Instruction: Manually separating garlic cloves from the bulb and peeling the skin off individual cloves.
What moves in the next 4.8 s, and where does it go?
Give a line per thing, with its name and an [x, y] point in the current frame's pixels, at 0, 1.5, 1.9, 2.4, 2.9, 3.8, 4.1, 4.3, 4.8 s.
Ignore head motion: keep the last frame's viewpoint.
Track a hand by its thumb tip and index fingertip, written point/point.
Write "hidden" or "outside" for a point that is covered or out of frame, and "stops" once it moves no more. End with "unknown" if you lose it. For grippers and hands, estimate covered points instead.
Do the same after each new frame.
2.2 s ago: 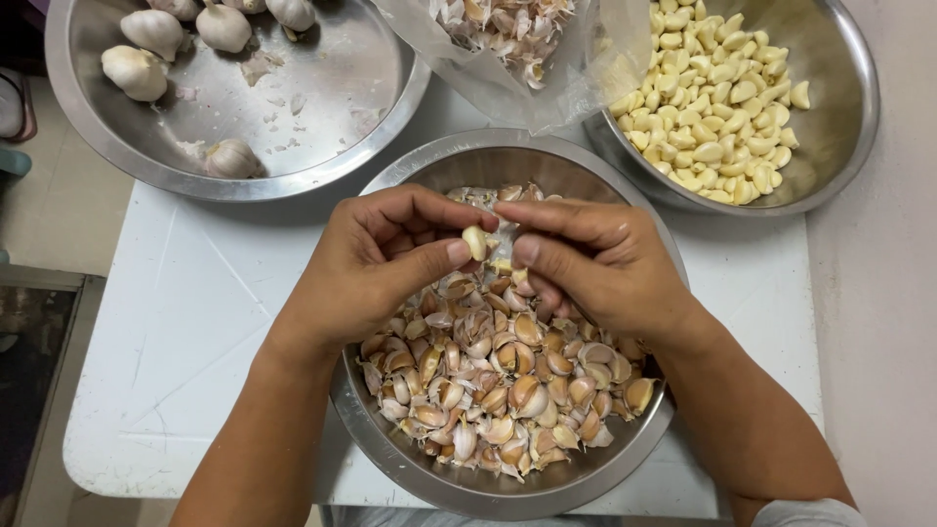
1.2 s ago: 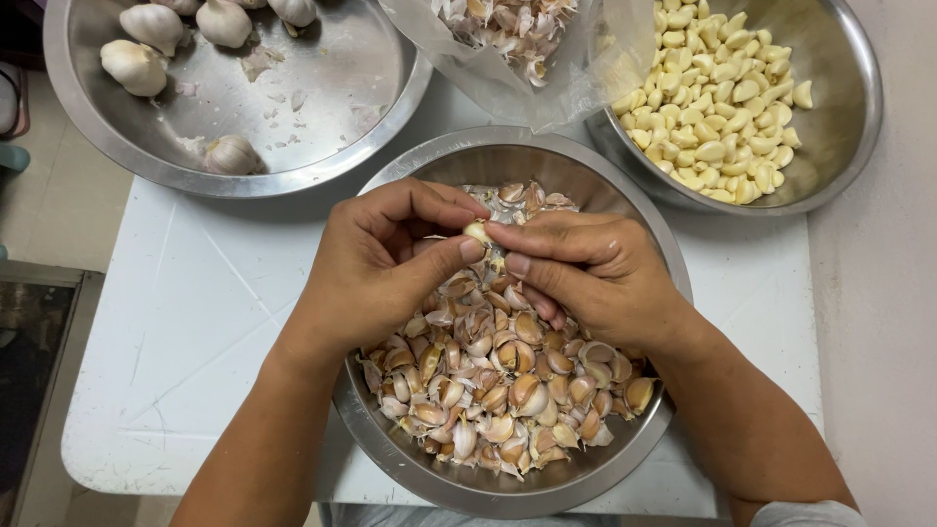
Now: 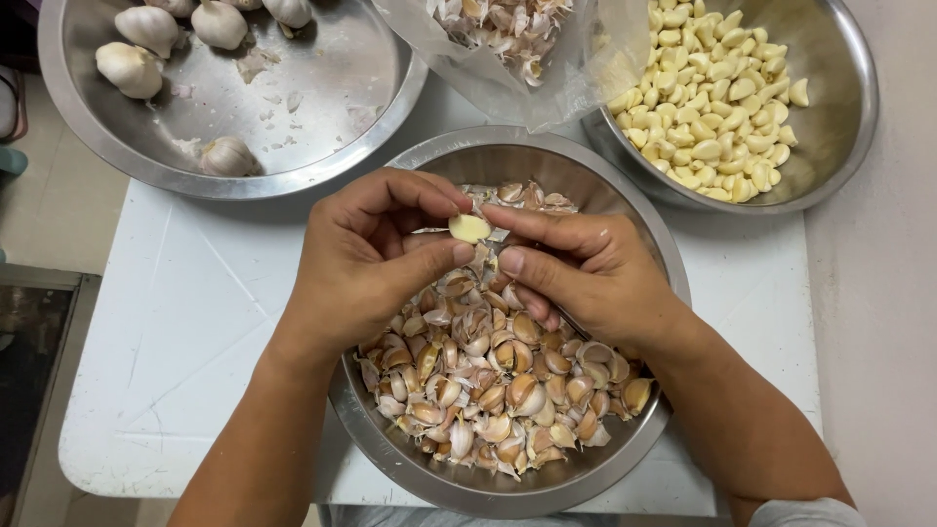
plump pale garlic clove: [468, 227] [464, 223] [463, 207] hidden hidden hidden hidden hidden hidden
small garlic clove: hidden hidden hidden hidden hidden [495, 225] [493, 222] [498, 225] [518, 225]
left hand: [471, 252]/[454, 214] [459, 225]/[437, 159] [459, 202]/[481, 176] [766, 120]/[779, 53] [470, 220]/[481, 223] [500, 234]/[491, 206] [496, 226]/[494, 206] [503, 232]/[497, 218] [513, 236]/[520, 227]
right hand: [509, 264]/[484, 209] [503, 257]/[482, 189] [504, 278]/[465, 233] [534, 277]/[527, 295] [540, 230]/[519, 207] [525, 244]/[500, 204] [524, 244]/[501, 205] [522, 246]/[497, 206] [545, 240]/[517, 210]

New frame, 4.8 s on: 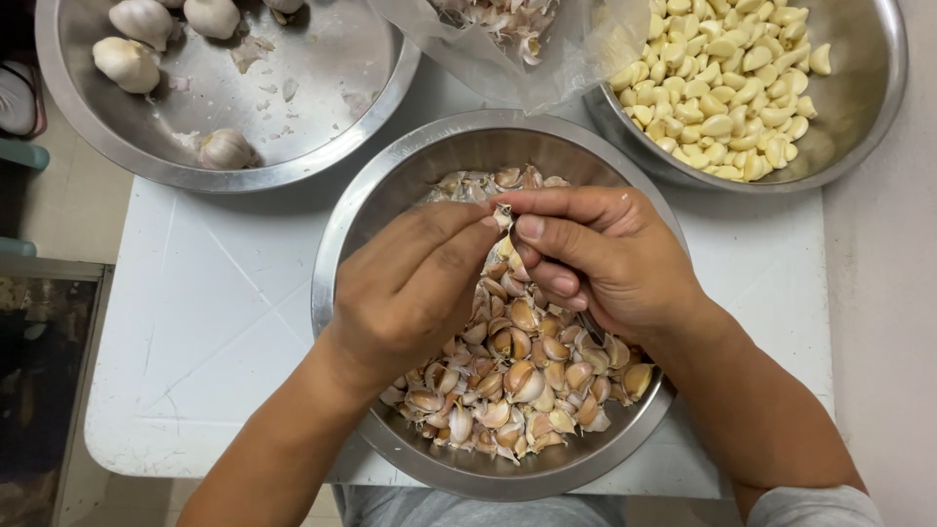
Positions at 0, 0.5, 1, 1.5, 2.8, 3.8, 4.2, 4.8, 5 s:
small garlic clove: [498, 218] [484, 213] [466, 198] [469, 206] [488, 247] [464, 213] [479, 227] [448, 204] [466, 221]
small metal paring knife: hidden [587, 314] [577, 297] [575, 306] hidden hidden [579, 309] [578, 301] [575, 317]
left hand: [489, 231]/[495, 222] [473, 222]/[476, 222] [460, 219]/[459, 210] [475, 226]/[467, 197] [482, 267]/[471, 234] [478, 231]/[463, 199] [487, 252]/[477, 214] [461, 222]/[452, 192] [477, 243]/[473, 213]
right hand: [528, 232]/[500, 201] [544, 220]/[516, 179] [512, 222]/[484, 190] [509, 236]/[480, 186] [524, 253]/[488, 229] [509, 233]/[481, 180] [512, 231]/[485, 209] [516, 231]/[492, 155] [505, 256]/[474, 175]

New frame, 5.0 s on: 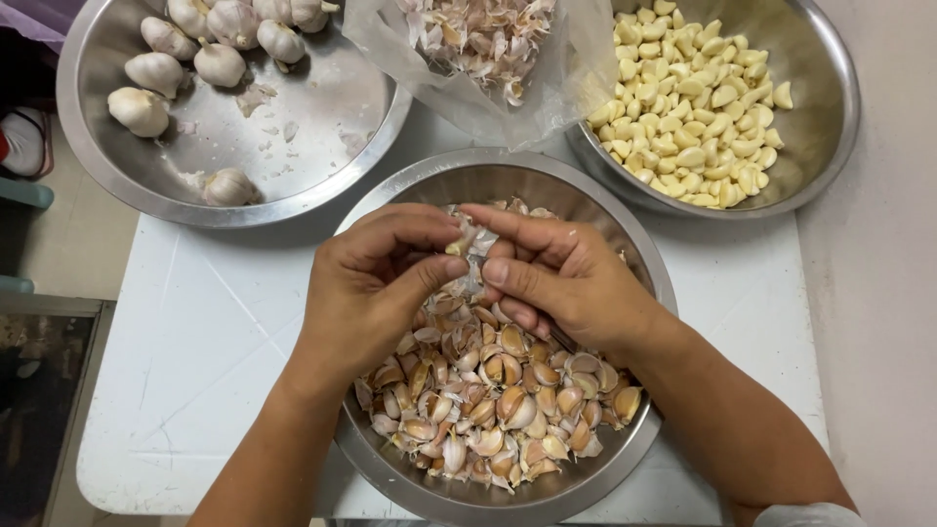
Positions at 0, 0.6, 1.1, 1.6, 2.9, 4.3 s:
left hand: [467, 267]/[462, 239] [449, 252]/[433, 227] [458, 266]/[440, 247] [448, 250]/[433, 233] [454, 254]/[442, 228] [444, 248]/[437, 200]
right hand: [492, 279]/[463, 205] [493, 266]/[473, 203] [488, 275]/[464, 234] [489, 273]/[464, 216] [498, 270]/[473, 205] [493, 248]/[483, 191]

